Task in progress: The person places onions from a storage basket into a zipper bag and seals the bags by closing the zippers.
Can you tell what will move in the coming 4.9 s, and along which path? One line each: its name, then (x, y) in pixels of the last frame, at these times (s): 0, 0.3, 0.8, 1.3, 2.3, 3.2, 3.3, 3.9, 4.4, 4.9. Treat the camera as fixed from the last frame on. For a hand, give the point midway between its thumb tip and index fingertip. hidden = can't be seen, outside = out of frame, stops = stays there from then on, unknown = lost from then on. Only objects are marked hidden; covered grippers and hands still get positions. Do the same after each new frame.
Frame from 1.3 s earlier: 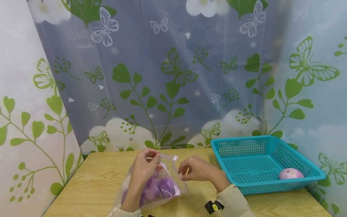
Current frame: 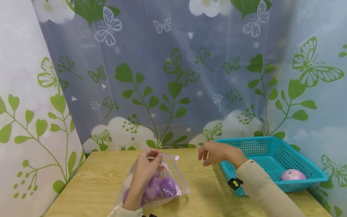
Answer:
pale purple onion: (293, 176) (293, 176) (293, 176) (293, 176) (279, 176) (264, 168) (261, 165) (243, 154) (228, 153) (214, 156)
right hand: (200, 161) (216, 157) (246, 156) (271, 164) (273, 167) (257, 158) (254, 156) (237, 147) (224, 146) (212, 149)

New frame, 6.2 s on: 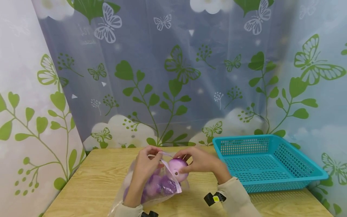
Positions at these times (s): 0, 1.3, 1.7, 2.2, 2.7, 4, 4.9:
clear zipper bag of onions: (155, 184) (154, 183) (155, 183) (155, 183) (162, 181) (171, 179) (178, 173)
pale purple onion: (177, 169) (169, 167) (167, 167) (163, 170) (165, 170) (173, 169) (178, 161)
left hand: (163, 150) (162, 150) (163, 150) (162, 149) (163, 148) (158, 141) (156, 148)
right hand: (176, 162) (171, 163) (170, 163) (173, 164) (179, 154) (188, 145) (198, 139)

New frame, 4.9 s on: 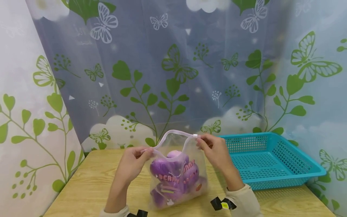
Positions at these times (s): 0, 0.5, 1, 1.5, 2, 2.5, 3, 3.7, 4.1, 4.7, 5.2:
clear zipper bag of onions: (177, 173) (180, 169) (177, 173) (179, 177) (181, 177) (181, 176) (181, 176) (180, 175) (183, 171) stops
left hand: (154, 148) (147, 144) (149, 143) (193, 135) (197, 137) (188, 140) (189, 140) (181, 142) (168, 144) (150, 147) (159, 156)
right hand: (196, 138) (208, 135) (199, 138) (196, 138) (198, 138) (202, 138) (197, 136) (202, 135) (207, 134) (210, 134) (205, 135)

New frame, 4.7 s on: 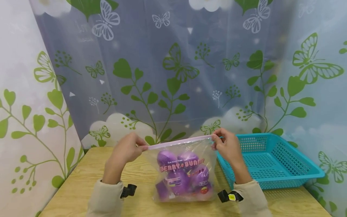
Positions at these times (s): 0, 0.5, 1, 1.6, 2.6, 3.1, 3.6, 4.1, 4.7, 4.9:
clear zipper bag of onions: (183, 171) (182, 168) (180, 168) (175, 176) (174, 178) (174, 178) (172, 178) (169, 177) (172, 177) (172, 177)
left hand: (150, 146) (158, 155) (168, 167) (166, 165) (164, 156) (167, 158) (164, 158) (158, 159) (165, 161) (165, 161)
right hand: (210, 134) (205, 135) (199, 140) (184, 155) (183, 158) (183, 159) (182, 158) (181, 156) (177, 163) (177, 163)

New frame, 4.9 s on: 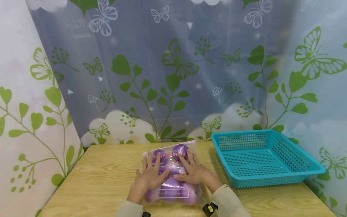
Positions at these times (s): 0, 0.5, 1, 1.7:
left hand: (165, 158) (165, 162) (172, 162) unknown

